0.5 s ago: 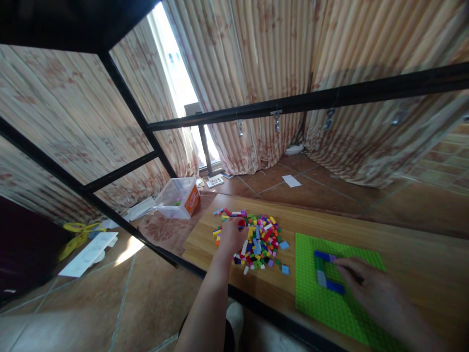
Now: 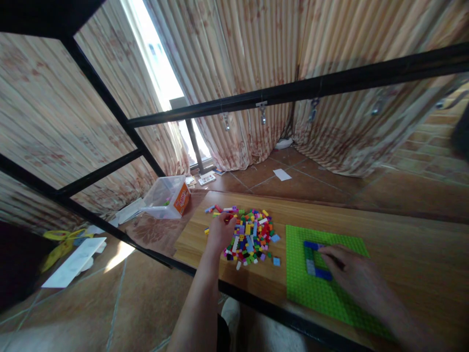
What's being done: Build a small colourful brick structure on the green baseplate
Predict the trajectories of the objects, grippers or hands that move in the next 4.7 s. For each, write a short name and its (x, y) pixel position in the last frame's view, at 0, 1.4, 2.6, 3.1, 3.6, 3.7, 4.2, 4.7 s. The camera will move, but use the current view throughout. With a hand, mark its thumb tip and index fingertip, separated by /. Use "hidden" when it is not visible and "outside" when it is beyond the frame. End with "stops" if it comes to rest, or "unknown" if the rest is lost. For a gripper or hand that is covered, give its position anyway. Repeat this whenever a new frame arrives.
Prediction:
long blue brick: hidden hidden (287, 239) (275, 233) (272, 238) (274, 237) (275, 241) (277, 245)
dark green brick: hidden hidden (302, 240) (291, 240) (286, 248) (287, 252) hidden hidden
long yellow brick: hidden hidden (289, 232) (281, 229) (274, 229) (278, 232) (282, 243) (286, 241)
long red brick: hidden hidden (289, 249) (282, 249) (275, 249) (274, 250) (272, 253) (270, 255)
small light blue brick: hidden hidden (296, 245) (284, 243) (273, 241) (277, 245) (276, 250) (275, 255)
left hand: (234, 219)/(236, 222) (238, 233)/(238, 229) (280, 232)/(285, 241) (287, 230)/(284, 239) (271, 219)/(274, 234) (271, 221)/(275, 239) unknown
right hand: (322, 256)/(315, 256) (319, 256)/(313, 258) (302, 248)/(296, 237) (296, 248)/(288, 241) (285, 253)/(282, 247) (284, 254)/(280, 249) (286, 252)/(276, 234) (285, 250)/(282, 234)

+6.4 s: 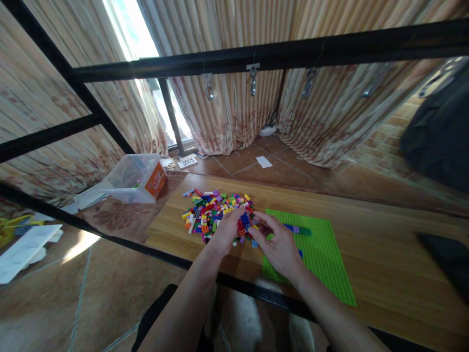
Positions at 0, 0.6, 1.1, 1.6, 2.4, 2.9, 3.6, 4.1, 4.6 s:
long blue brick: (245, 221) (262, 222) (263, 222) (263, 229) (264, 225) (269, 235) hidden hidden hidden
long red brick: (240, 226) (247, 234) (240, 231) hidden hidden (252, 227) (262, 217) (267, 218) (275, 219)
small yellow brick: hidden hidden hidden hidden hidden hidden (263, 221) (265, 222) (253, 217)
left hand: (247, 206)/(252, 216) (261, 215)/(260, 224) (256, 218)/(256, 218) (235, 209)/(236, 209) (225, 197)/(230, 203) (252, 208)/(259, 215) (269, 228)/(267, 215) (271, 227)/(270, 215) (257, 216)/(254, 210)
right hand: (251, 230)/(251, 214) (260, 227)/(258, 219) (262, 225)/(260, 218) (261, 224)/(256, 222) (258, 227)/(255, 220) (256, 235)/(252, 229) (265, 221)/(261, 213) (273, 218)/(266, 221) (278, 215)/(271, 217)

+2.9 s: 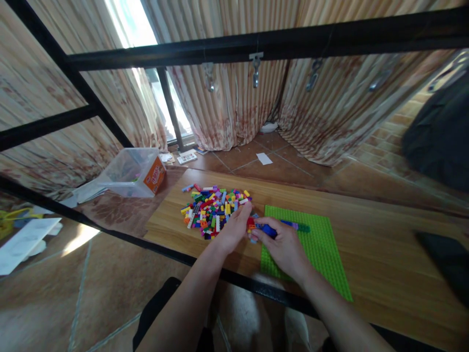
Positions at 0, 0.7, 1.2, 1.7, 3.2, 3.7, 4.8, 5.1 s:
long red brick: (251, 223) (261, 212) (266, 214) (274, 214) hidden (257, 212) hidden hidden
small yellow brick: hidden (262, 217) (264, 218) (252, 213) hidden hidden hidden hidden
orange brick: hidden hidden hidden (265, 216) (264, 228) hidden hidden hidden
left hand: (251, 203)/(258, 211) (268, 224)/(266, 210) (269, 223)/(269, 211) (256, 211)/(253, 205) (267, 217)/(265, 234) (217, 202)/(218, 211) (178, 202)/(185, 194) (188, 194)/(195, 194)
right hand: (254, 230)/(251, 224) (264, 216)/(260, 209) (272, 214)/(265, 217) (277, 211)/(270, 213) (264, 218)/(263, 224) (242, 212)/(242, 215) (199, 203)/(194, 204) (199, 198)/(197, 195)

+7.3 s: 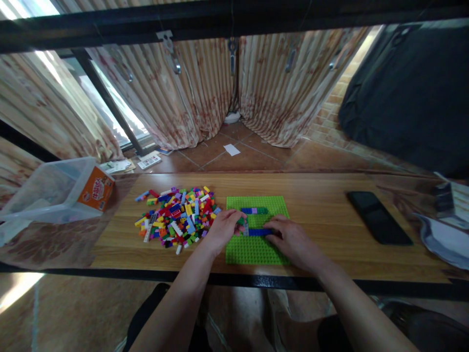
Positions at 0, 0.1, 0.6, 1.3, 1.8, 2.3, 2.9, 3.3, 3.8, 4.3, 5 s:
long blue brick: (267, 232) (268, 231) (304, 220) (303, 223) (303, 223) (303, 223) (303, 223) (303, 223) (303, 221) (303, 219) (270, 216)
green brick: (241, 222) (242, 222) (259, 225) (266, 231) stops
left hand: (243, 214)/(248, 220) (244, 214)/(250, 219) (266, 229)/(270, 221) (264, 224)/(268, 221) (250, 220)/(255, 215) (257, 229)/(261, 218) (258, 228)/(262, 219) (259, 229)/(263, 219) (254, 227)/(259, 214) (274, 254)/(270, 232) (283, 263)/(268, 232)
right hand: (269, 235)/(262, 233) (270, 234)/(264, 234) (303, 222)/(299, 220) (265, 233)/(260, 230) (268, 235)/(262, 233) (267, 235)/(260, 233) (266, 234)/(260, 233) (266, 235)/(261, 233) (280, 223)/(274, 219) (301, 221)/(301, 220) (267, 217)/(267, 216)

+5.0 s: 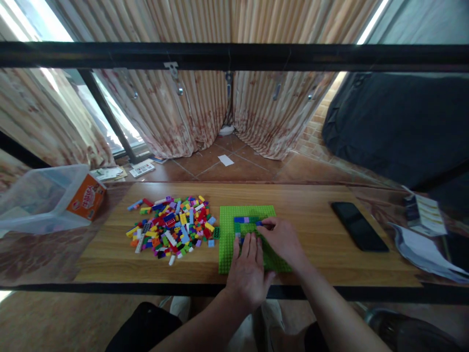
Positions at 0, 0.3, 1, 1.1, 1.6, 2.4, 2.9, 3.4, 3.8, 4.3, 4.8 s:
left hand: (275, 271)/(261, 241) (274, 270)/(262, 239) (275, 270)/(263, 240) (275, 268)/(264, 242) (270, 252)/(262, 231) (270, 247)/(263, 230) (268, 246)/(263, 231) (268, 250)/(263, 231) (216, 214)/(217, 205) (189, 204)/(194, 200) (194, 208)/(197, 203)
right hand: (260, 226)/(260, 225) (256, 227)/(260, 226) (255, 226)/(260, 224) (258, 223)/(261, 225) (263, 223)/(263, 229) (262, 224)/(259, 230) (262, 224)/(259, 230) (262, 223)/(260, 229) (271, 211)/(268, 217) (229, 235)/(224, 233) (210, 249)/(207, 247)

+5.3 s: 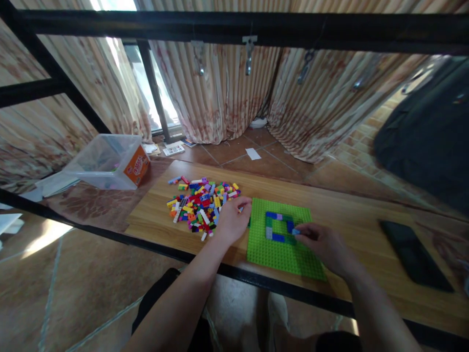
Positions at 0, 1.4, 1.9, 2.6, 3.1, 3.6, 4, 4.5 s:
left hand: (249, 205)/(256, 203) (277, 230)/(281, 223) (288, 243)/(291, 223) (289, 246)/(293, 241) (290, 245)/(293, 242) (288, 246)/(292, 243) (268, 219)/(274, 208) (266, 226)/(269, 218)
right hand: (295, 234)/(293, 233) (293, 231)/(291, 236) (295, 232)/(293, 235) (296, 234)/(294, 234) (294, 234)/(293, 234) (294, 234)/(293, 234) (302, 226)/(302, 229) (293, 230)/(291, 231)

